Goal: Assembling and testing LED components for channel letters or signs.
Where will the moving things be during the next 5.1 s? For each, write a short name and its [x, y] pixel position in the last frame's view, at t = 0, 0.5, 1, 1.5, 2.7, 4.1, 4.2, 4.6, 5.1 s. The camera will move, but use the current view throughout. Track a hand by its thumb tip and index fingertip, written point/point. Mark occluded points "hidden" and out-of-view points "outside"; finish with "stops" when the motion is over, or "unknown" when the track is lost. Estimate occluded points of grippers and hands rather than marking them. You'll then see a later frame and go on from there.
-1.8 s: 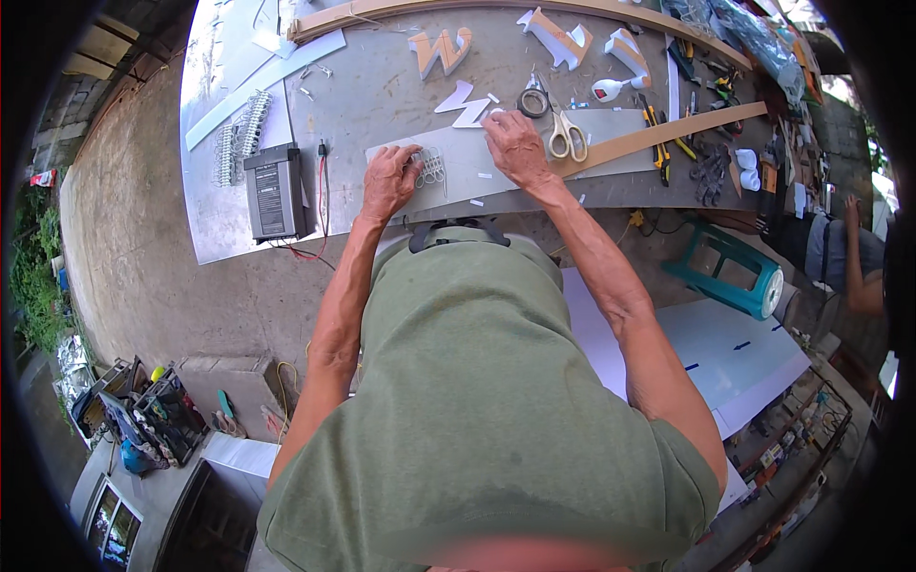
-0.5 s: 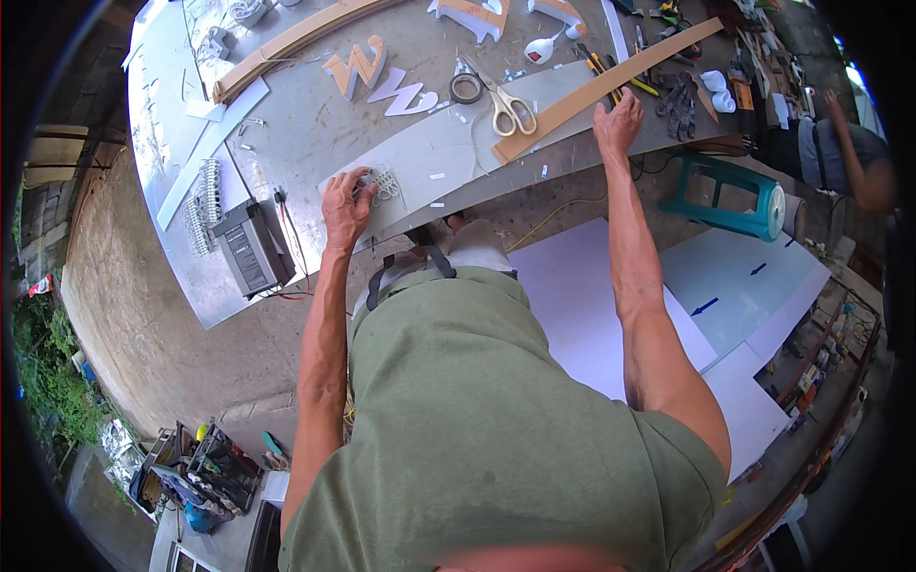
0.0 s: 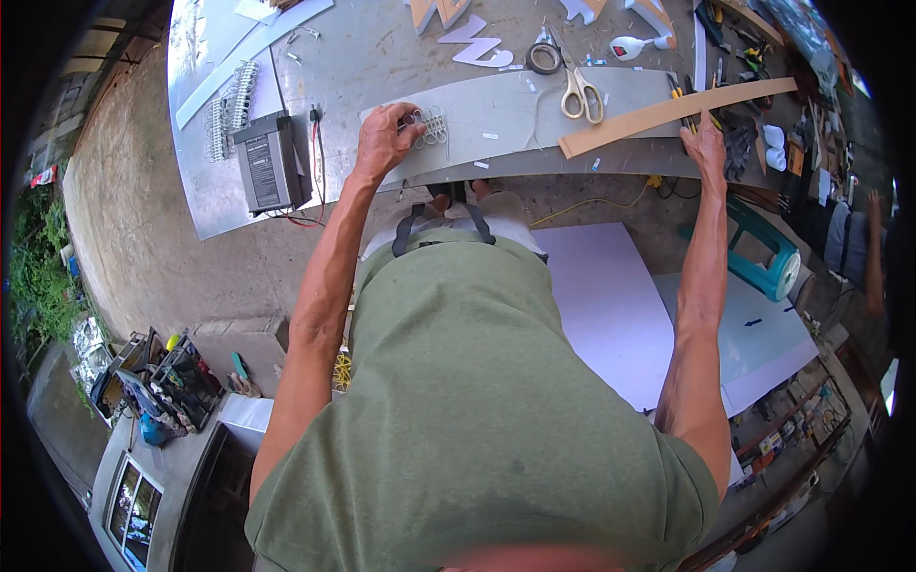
yellow and black utility knife: [681, 104] [686, 112] [665, 180] [546, 157] [455, 157] [450, 151] stops
short string of white LED modules: [424, 130] [420, 130] [420, 106] [439, 135] [423, 152] stops
left hand: [422, 130]/[416, 111] [422, 139]/[419, 112] [417, 115]/[415, 103] [440, 153]/[441, 133] [450, 154]/[443, 138] [449, 164]/[454, 145] stops
right hand: [686, 127]/[703, 104] [687, 130]/[697, 126] [658, 193]/[661, 178] [544, 165]/[545, 149] [467, 184]/[478, 154] [475, 187]/[478, 148] stops

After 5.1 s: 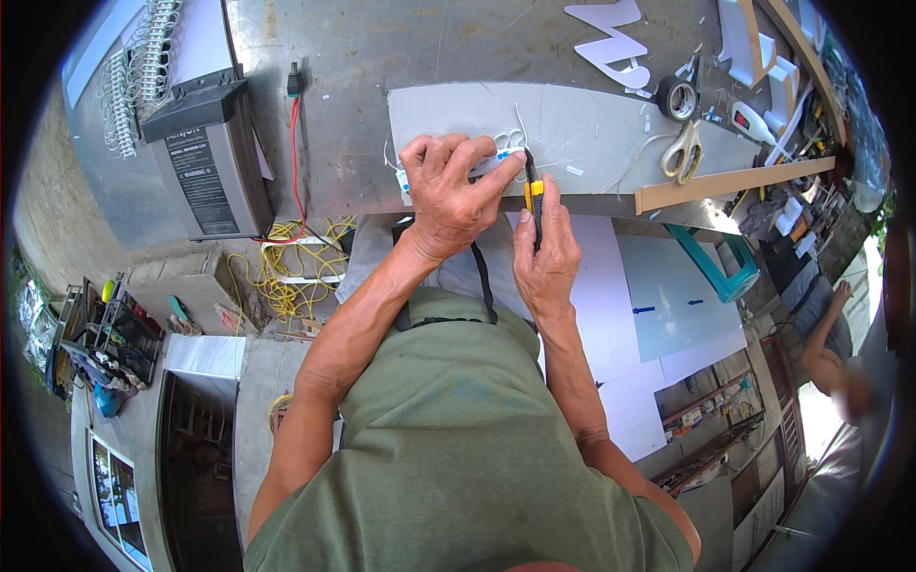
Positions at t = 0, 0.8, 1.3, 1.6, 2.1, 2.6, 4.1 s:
yellow and black utility knife: [534, 197] [533, 196] [532, 193] [532, 190] [546, 213] [533, 195] [524, 195]
right hand: [528, 214]/[551, 171] [527, 214]/[551, 171] [526, 219]/[549, 173] [529, 219]/[550, 170] [537, 234]/[560, 187] [528, 218]/[550, 170] [519, 225]/[543, 174]

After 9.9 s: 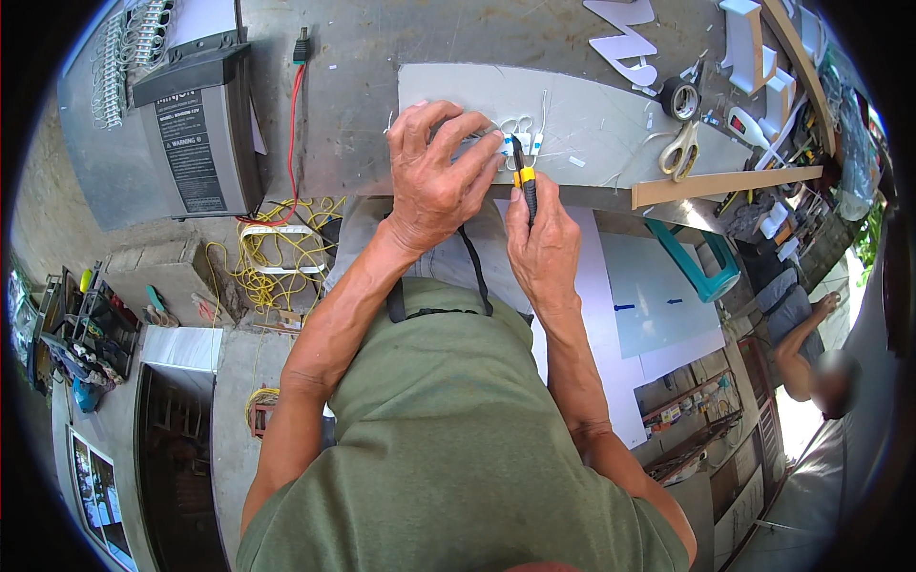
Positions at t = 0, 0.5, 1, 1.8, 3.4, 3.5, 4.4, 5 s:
right hand: [515, 196]/[530, 176] [510, 195]/[531, 177] [511, 200]/[531, 180] [519, 197]/[534, 180] [506, 195]/[525, 173] [506, 196]/[525, 173] [515, 210]/[528, 196] [513, 201]/[525, 179]

